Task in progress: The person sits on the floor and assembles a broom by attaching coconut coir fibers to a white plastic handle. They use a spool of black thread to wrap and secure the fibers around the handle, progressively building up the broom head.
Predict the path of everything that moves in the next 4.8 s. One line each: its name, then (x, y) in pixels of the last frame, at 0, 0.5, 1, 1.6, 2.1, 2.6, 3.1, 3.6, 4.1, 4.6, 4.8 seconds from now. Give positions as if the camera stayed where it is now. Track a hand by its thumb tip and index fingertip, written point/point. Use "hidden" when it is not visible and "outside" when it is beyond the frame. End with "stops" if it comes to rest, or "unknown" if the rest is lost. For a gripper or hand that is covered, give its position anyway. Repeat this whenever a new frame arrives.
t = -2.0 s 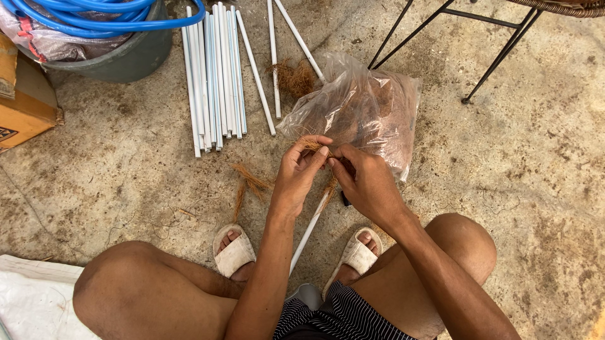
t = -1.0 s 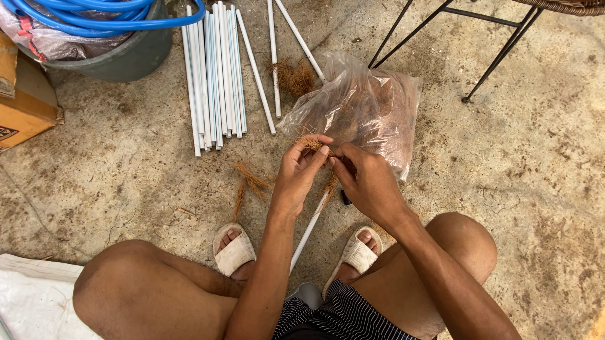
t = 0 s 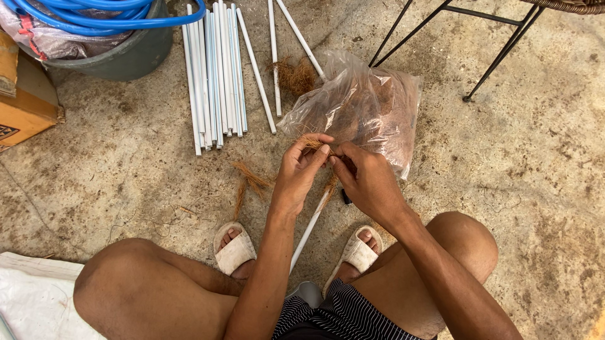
white plastic handle wrapped with coir: (315, 216) (315, 216) (315, 216) (315, 216) (315, 216) (315, 216) (315, 216) (315, 216) (315, 216) (331, 194) (332, 192)
small tuft of coconut coir: (318, 145) (318, 147) (318, 146) (319, 146) (318, 147) (320, 148) (331, 147) (362, 155) (363, 183) (332, 198) (330, 196)
left hand: (329, 152)/(331, 143) (328, 151)/(330, 143) (329, 152)/(331, 144) (329, 152)/(331, 144) (329, 152)/(331, 143) (329, 152)/(332, 144) (317, 146)/(324, 143) (311, 170)/(318, 169) (312, 188)/(314, 184) (329, 195)/(333, 188) (325, 195)/(327, 190)
right hand: (334, 162)/(332, 158) (332, 162)/(332, 158) (333, 163)/(333, 162) (333, 163)/(333, 162) (333, 163)/(332, 162) (332, 164)/(333, 163) (344, 155)/(342, 161) (375, 164)/(374, 169) (372, 191)/(370, 198) (332, 205)/(332, 205) (332, 201)/(333, 200)

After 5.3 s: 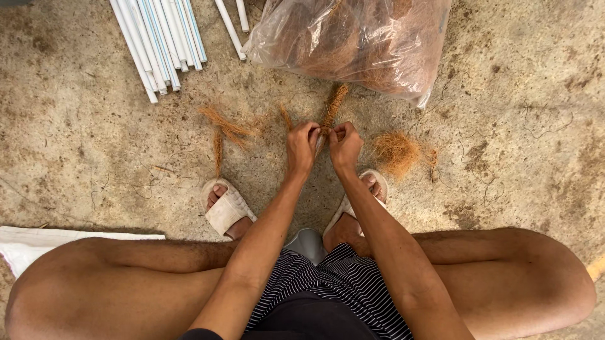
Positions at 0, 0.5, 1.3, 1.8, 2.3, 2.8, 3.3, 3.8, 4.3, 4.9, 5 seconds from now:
white plastic handle wrapped with coir: (320, 144) (319, 147) (315, 153) (309, 165) (295, 183) (291, 169) (285, 168) (289, 170) (296, 168) stops
small tuft of coconut coir: (324, 131) (324, 132) (322, 133) (323, 130) (322, 130) (316, 116) stops
left hand: (317, 130)/(318, 126) (315, 135)/(313, 122) (316, 128)/(316, 130) (314, 122)/(316, 117) (317, 126)/(308, 112) (322, 120)/(319, 126) (324, 124)/(323, 129) (322, 122)/(323, 125) (321, 124)/(320, 123) (324, 117)/(315, 112) (324, 121)/(323, 127)
right hand: (332, 131)/(335, 132) (332, 133)/(333, 132) (327, 135)/(326, 134) (328, 129)/(325, 135) (325, 132)/(321, 137) (325, 124)/(321, 133) stops

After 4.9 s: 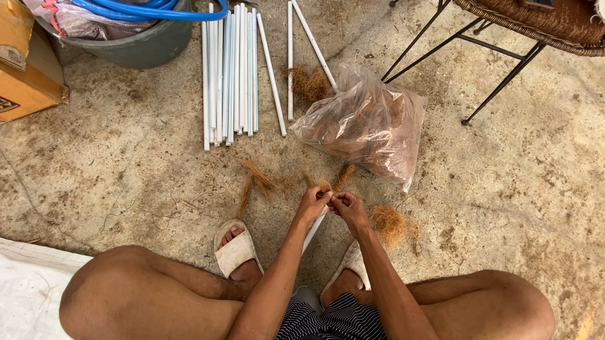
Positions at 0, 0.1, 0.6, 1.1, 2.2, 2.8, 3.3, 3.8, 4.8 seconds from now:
small tuft of coconut coir: (325, 187) (326, 187) (328, 186) (327, 187) (327, 187) (323, 187) (323, 191) (322, 191) (327, 206)
left hand: (331, 190)/(323, 186) (331, 193)/(328, 199) (332, 194)/(331, 196) (332, 194)/(331, 198) (332, 195)/(328, 200) (328, 193)/(325, 194) (327, 198)/(319, 194) (326, 197)/(325, 194) (321, 203)/(325, 198)

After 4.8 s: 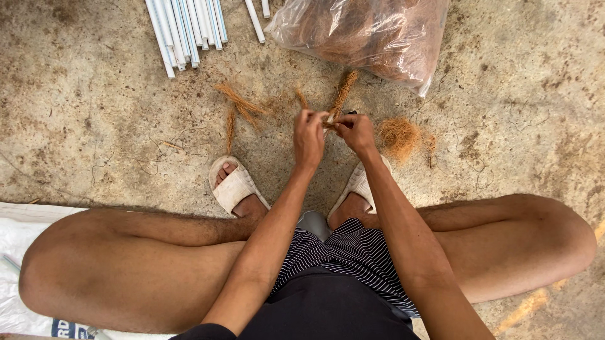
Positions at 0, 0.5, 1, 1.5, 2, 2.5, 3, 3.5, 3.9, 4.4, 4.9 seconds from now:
white plastic handle wrapped with coir: (326, 130) (325, 125) (325, 125) (322, 125) (324, 121) (317, 123) (313, 121) (311, 90) (322, 90) (339, 110) (340, 104)
spool of black thread: (353, 113) (353, 113) (353, 113) (353, 113) (353, 113) (353, 113) (345, 108) (406, 68) (402, 122) (409, 169) (421, 137)
small tuft of coconut coir: (329, 124) (332, 113) (331, 112) (328, 112) (330, 110) hidden hidden hidden hidden hidden hidden
left hand: (321, 122)/(326, 115) (327, 125)/(328, 110) (327, 128)/(323, 108) (321, 126)/(321, 109) (325, 121)/(322, 104) (321, 106)/(324, 119) (316, 102)/(318, 113) (310, 71)/(316, 65) (317, 86)/(338, 83) (361, 121)/(359, 86) (374, 115)/(351, 85)
right hand: (337, 126)/(335, 124) (338, 113)/(334, 109) (337, 110)/(339, 107) (336, 108)/(336, 106) (334, 105)/(337, 104) (343, 100)/(343, 99) (337, 115)/(342, 112) (384, 65)/(384, 87) (440, 50)/(422, 71) (401, 104)/(434, 138) (408, 112)/(457, 136)

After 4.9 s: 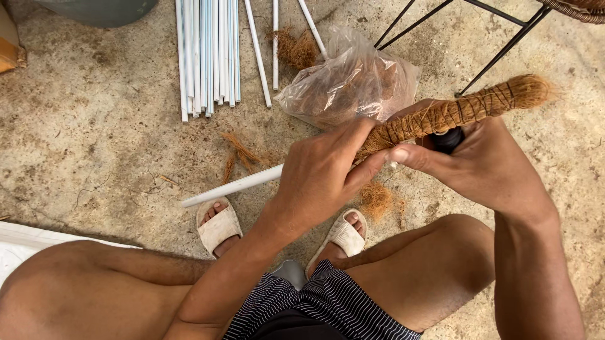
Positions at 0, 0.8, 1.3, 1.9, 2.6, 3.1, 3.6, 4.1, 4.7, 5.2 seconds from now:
white plastic handle wrapped with coir: (359, 147) (359, 138) (356, 142) (343, 125) (359, 138) (363, 149) (404, 160) (413, 176) (406, 109) (382, 82)
spool of black thread: (445, 139) (425, 125) (428, 117) (434, 121) (429, 132) (432, 137) (473, 158) (505, 181) (496, 106) (502, 76)
left hand: (386, 155)/(369, 134) (350, 136)/(364, 148) (373, 151)/(368, 149) (367, 137)/(352, 111) (379, 159)/(367, 161) (381, 165)/(369, 169) (339, 114)/(364, 111) (381, 182)/(395, 162) (288, 150)/(309, 113) (329, 133)/(321, 118)
right hand: (408, 158)/(442, 178) (389, 142)/(419, 165) (386, 135)/(416, 152) (385, 138)/(398, 135) (382, 156)/(392, 155) (386, 154)/(400, 157) (418, 171)/(422, 156) (447, 189)/(451, 155) (445, 106)/(441, 119) (445, 69)/(449, 81)

